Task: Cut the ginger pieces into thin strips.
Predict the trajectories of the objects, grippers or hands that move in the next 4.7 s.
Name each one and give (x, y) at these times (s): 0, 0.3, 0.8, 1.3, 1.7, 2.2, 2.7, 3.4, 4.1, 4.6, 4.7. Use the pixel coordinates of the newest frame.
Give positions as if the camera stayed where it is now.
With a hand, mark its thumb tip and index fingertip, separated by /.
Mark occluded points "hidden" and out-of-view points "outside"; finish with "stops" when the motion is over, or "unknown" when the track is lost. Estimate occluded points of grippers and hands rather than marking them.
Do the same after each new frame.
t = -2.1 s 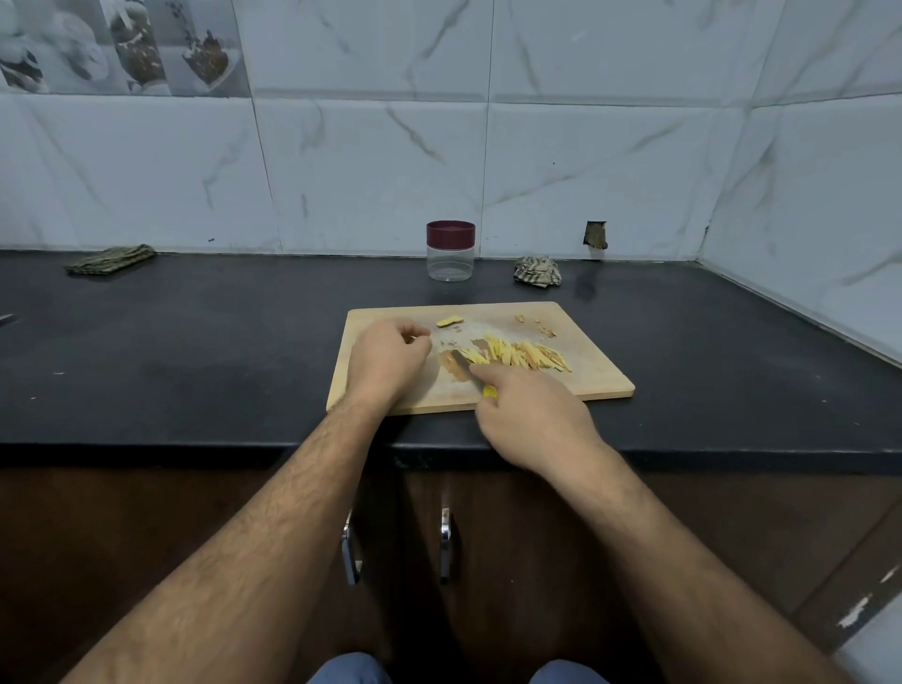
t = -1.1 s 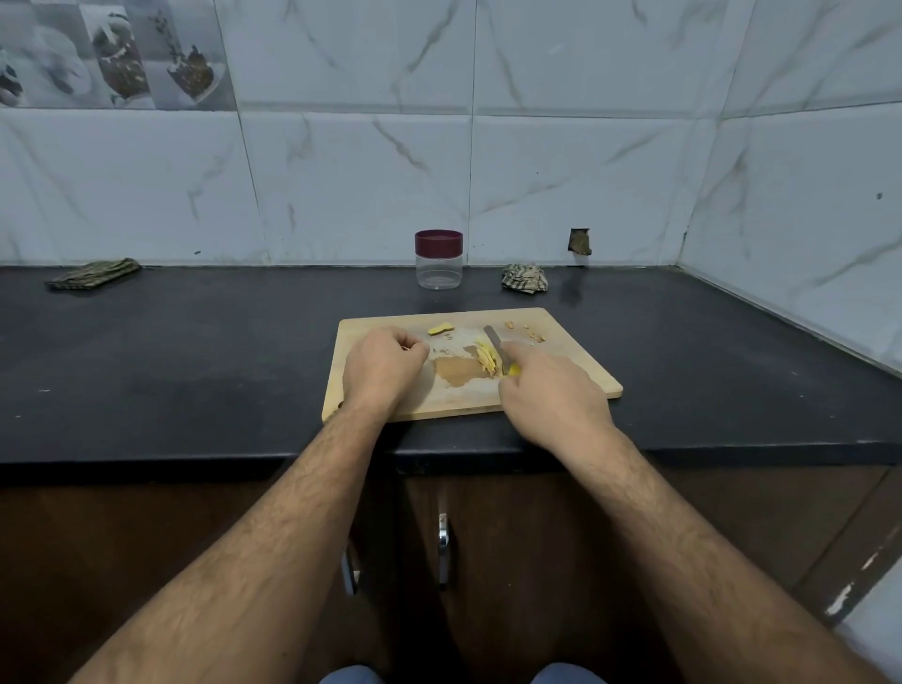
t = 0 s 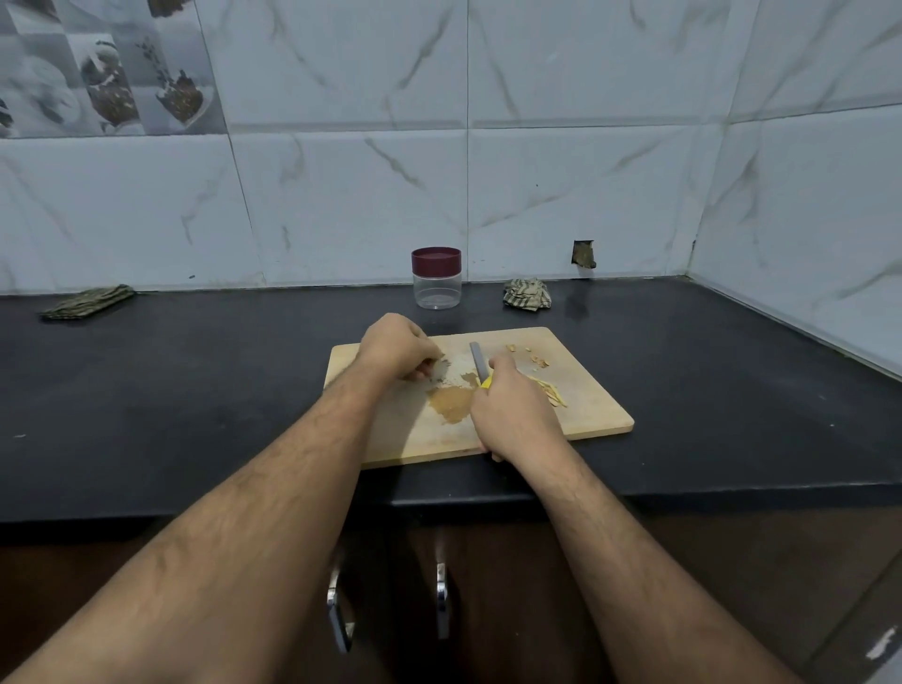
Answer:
yellow-handled knife: (486, 379) (484, 383) (494, 407) (479, 406) (467, 408) (454, 404) (464, 427) (472, 420) (455, 405) (464, 422) (466, 417)
small ginger slice: (435, 367) (438, 386) (441, 397) stops
left hand: (434, 355)/(435, 362) (433, 384)/(432, 388) (429, 380)/(426, 394) (448, 400)/(448, 392) (446, 396)/(449, 390) (443, 392)/(449, 384) (444, 390)/(443, 378) (444, 391)/(443, 383) (444, 393)/(448, 389) (445, 392)/(437, 376) (444, 392)/(437, 383)
right hand: (489, 387)/(485, 371) (498, 400)/(479, 378) (516, 420)/(503, 413) (497, 415)/(464, 379) (487, 420)/(458, 395) (470, 423)/(450, 401) (478, 458)/(459, 423) (490, 443)/(465, 400) (472, 425)/(446, 391) (484, 445)/(459, 405) (488, 438)/(463, 402)

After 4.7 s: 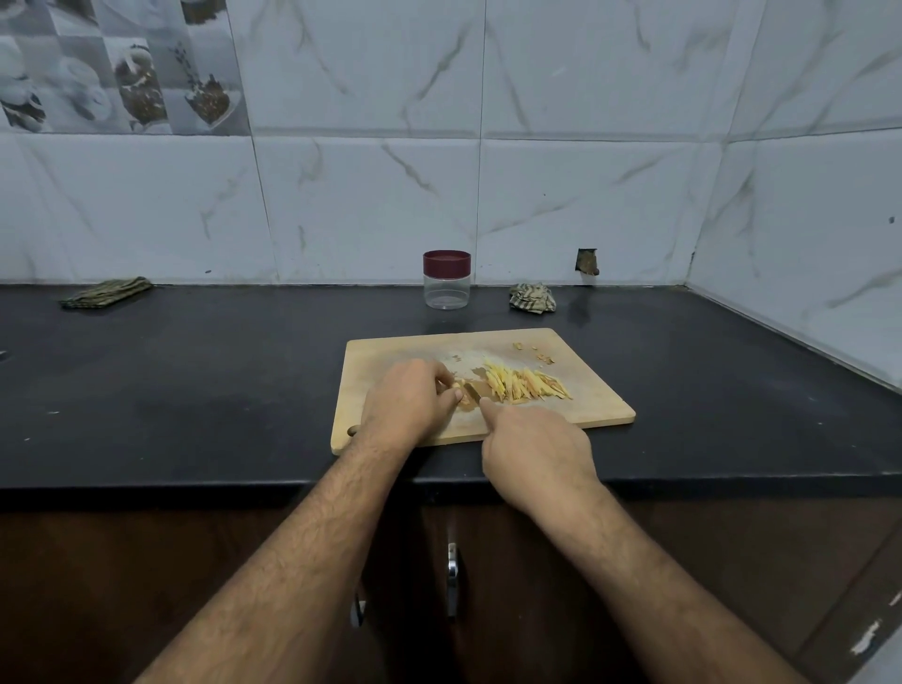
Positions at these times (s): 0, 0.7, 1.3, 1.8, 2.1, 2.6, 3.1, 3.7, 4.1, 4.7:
right hand: (501, 422)/(477, 390) (488, 416)/(461, 379) (502, 438)/(473, 398) (491, 419)/(464, 374) (494, 421)/(463, 378) (500, 426)/(459, 383) (515, 423)/(476, 385) (505, 416)/(478, 372) (494, 405)/(461, 371) (509, 437)/(473, 393)

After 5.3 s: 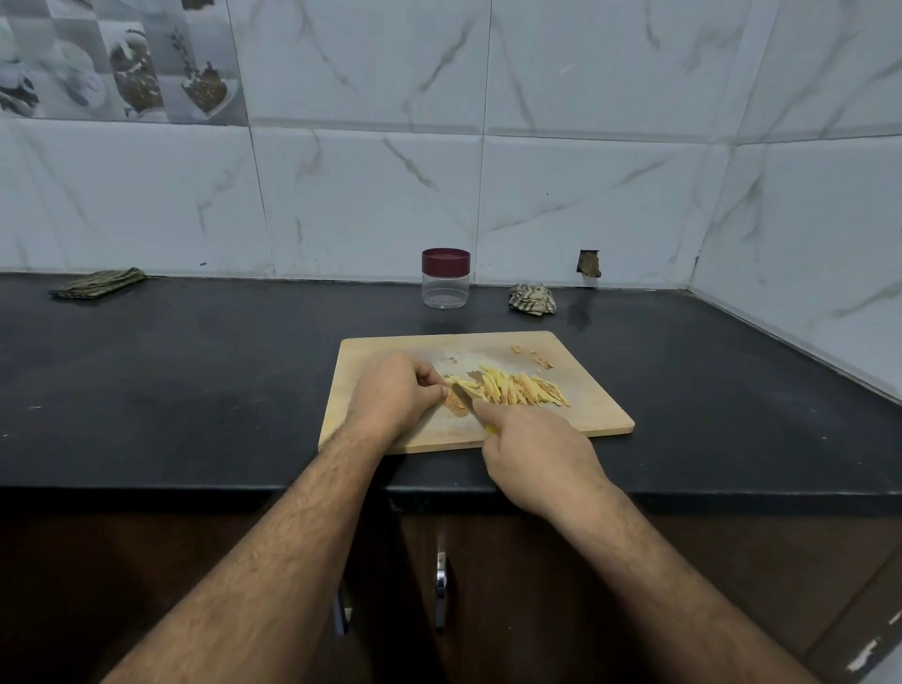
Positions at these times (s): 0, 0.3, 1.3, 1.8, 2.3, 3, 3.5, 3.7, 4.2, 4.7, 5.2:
yellow-handled knife: (476, 412) (467, 403) (474, 420) (495, 410) (476, 403) (469, 403) (472, 407) (468, 403) (479, 417) (486, 408) (480, 403)
right hand: (496, 423)/(470, 382) (490, 414)/(458, 376) (503, 441)/(464, 414) (511, 421)/(489, 387) (492, 410)/(463, 380) (485, 409)/(458, 376) (487, 411)/(457, 381) (479, 407)/(451, 380) (499, 423)/(463, 390) (508, 420)/(478, 384) (495, 409)/(465, 378)

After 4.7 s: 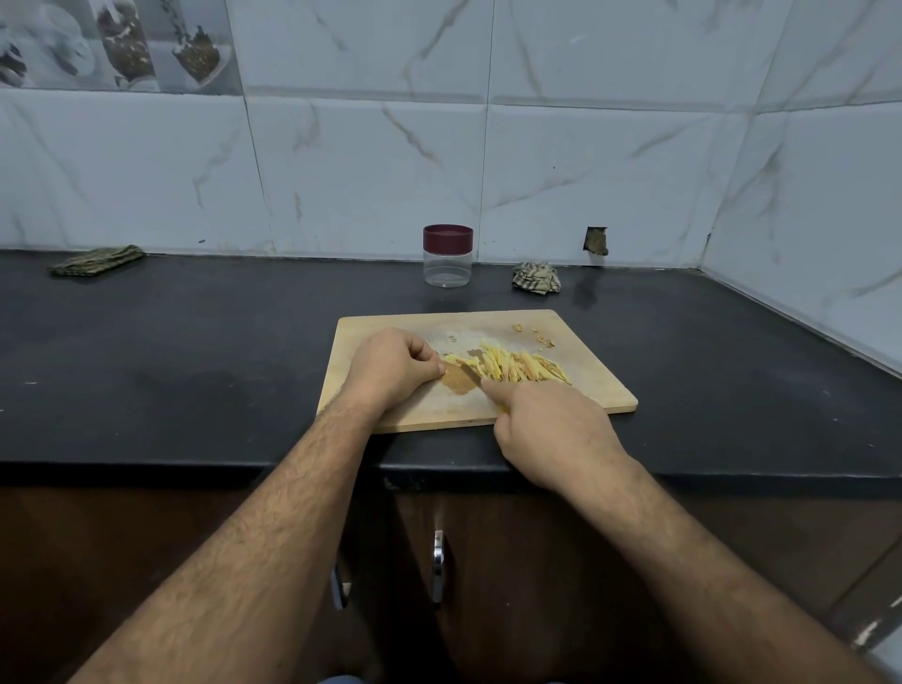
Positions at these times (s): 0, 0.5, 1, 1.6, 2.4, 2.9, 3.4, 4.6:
yellow-handled knife: (485, 386) (479, 381) (471, 384) (477, 390) (466, 386) (487, 375) (485, 369) (540, 382)
left hand: (442, 365)/(438, 372) (440, 366)/(434, 370) (442, 366)/(433, 370) (439, 365)/(432, 371) (408, 343)/(425, 341) (411, 344)/(427, 345) (414, 344)/(428, 351) (420, 344)/(430, 352)
right hand: (507, 398)/(477, 362) (493, 387)/(463, 356) (485, 389)/(456, 358) (500, 397)/(461, 367) (482, 391)/(454, 357) (509, 390)/(482, 354) (506, 390)/(477, 355) (562, 391)/(549, 394)

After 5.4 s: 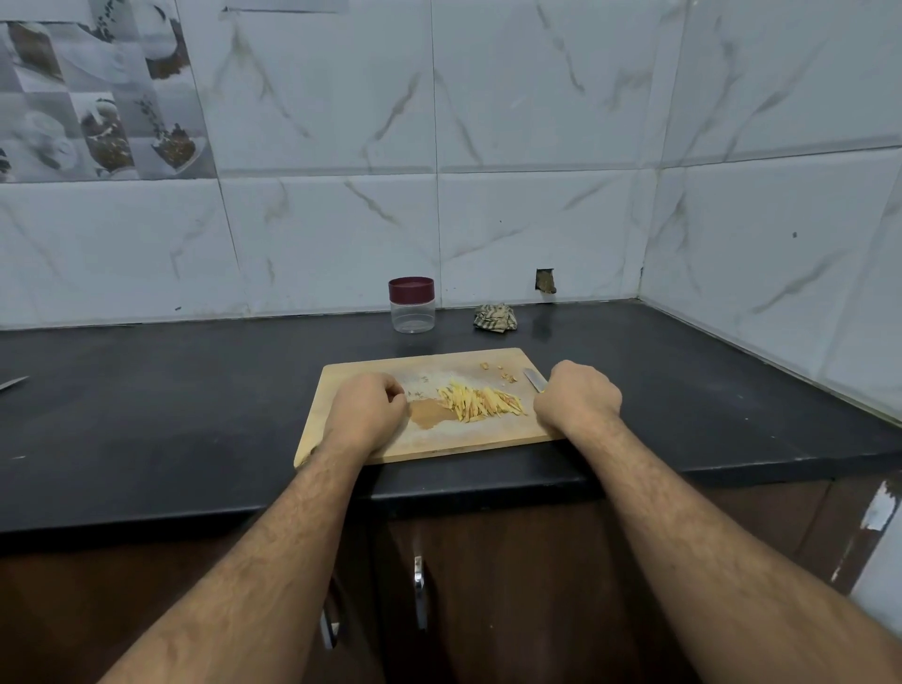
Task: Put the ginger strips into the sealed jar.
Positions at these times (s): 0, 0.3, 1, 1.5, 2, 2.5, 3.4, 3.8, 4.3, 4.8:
clear plastic jar: (413, 315) (413, 315) (413, 315) (412, 313) (412, 299) (410, 322) (419, 332) (439, 337) (408, 326) (405, 341)
maroon jar lid: (411, 289) (411, 289) (411, 289) (411, 288) (404, 266) (408, 278) (413, 285) (433, 290) (391, 271) (302, 332)
left hand: (396, 389)/(402, 393) (400, 386)/(401, 386) (394, 287)/(392, 302) (385, 260)/(397, 283) (394, 260)/(396, 279) (418, 268)/(386, 239) (420, 281)/(394, 255) (428, 291)/(380, 260) (419, 268)/(369, 255) (296, 291)/(315, 332)
right hand: (556, 395)/(553, 391) (547, 383)/(551, 387) (441, 302)/(454, 290) (415, 318)/(426, 307) (393, 291)/(429, 272) (383, 320)/(426, 279) (392, 334)/(427, 280) (409, 335)/(447, 287) (371, 350)/(433, 279) (371, 331)/(436, 308)

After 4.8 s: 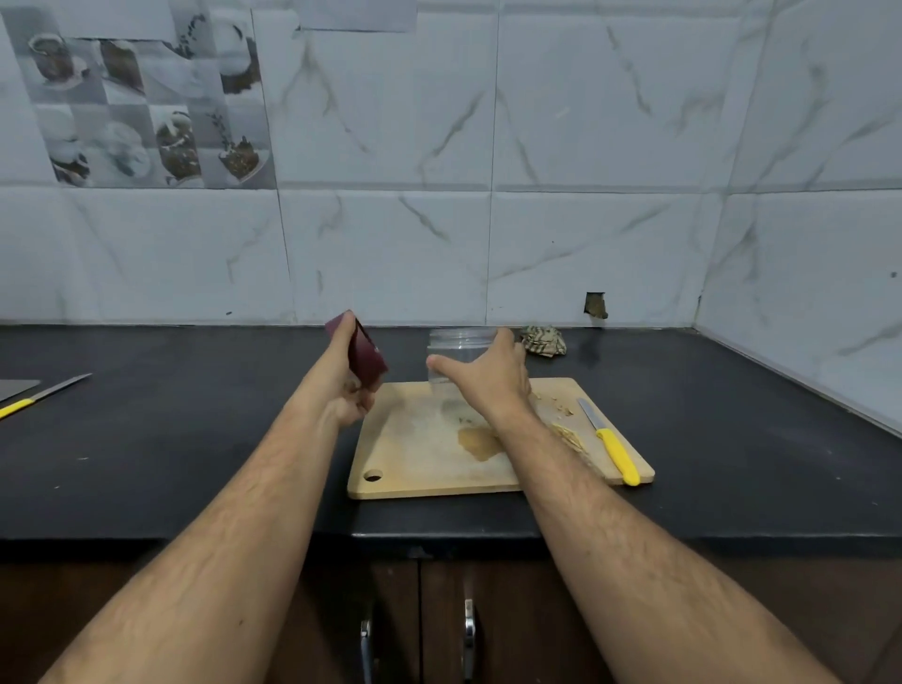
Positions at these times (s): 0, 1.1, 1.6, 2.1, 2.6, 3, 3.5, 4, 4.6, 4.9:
bunch of ginger strips: (567, 439) (567, 439) (567, 439) (567, 439) (567, 439) (525, 435) (518, 437) (516, 431) (531, 389) (498, 337)
clear plastic jar: (464, 367) (450, 384) stops
maroon jar lid: (359, 351) (388, 380) stops
left hand: (358, 310)/(372, 352) (356, 353)/(365, 390) (367, 365)/(363, 400) (412, 347)/(406, 395) (473, 420)/(475, 429) (468, 418)/(471, 430) (467, 414)/(469, 430) (461, 410)/(464, 436) (434, 376)/(418, 369) (451, 382)/(424, 373)
right hand: (430, 355)/(494, 334) (418, 396)/(483, 359) (415, 397)/(485, 358) (527, 364)/(543, 372) (567, 409)/(559, 423) (498, 400)/(544, 409) (508, 427)/(525, 428) (510, 441)/(522, 428) (541, 398)/(537, 394) (514, 343)/(509, 340)

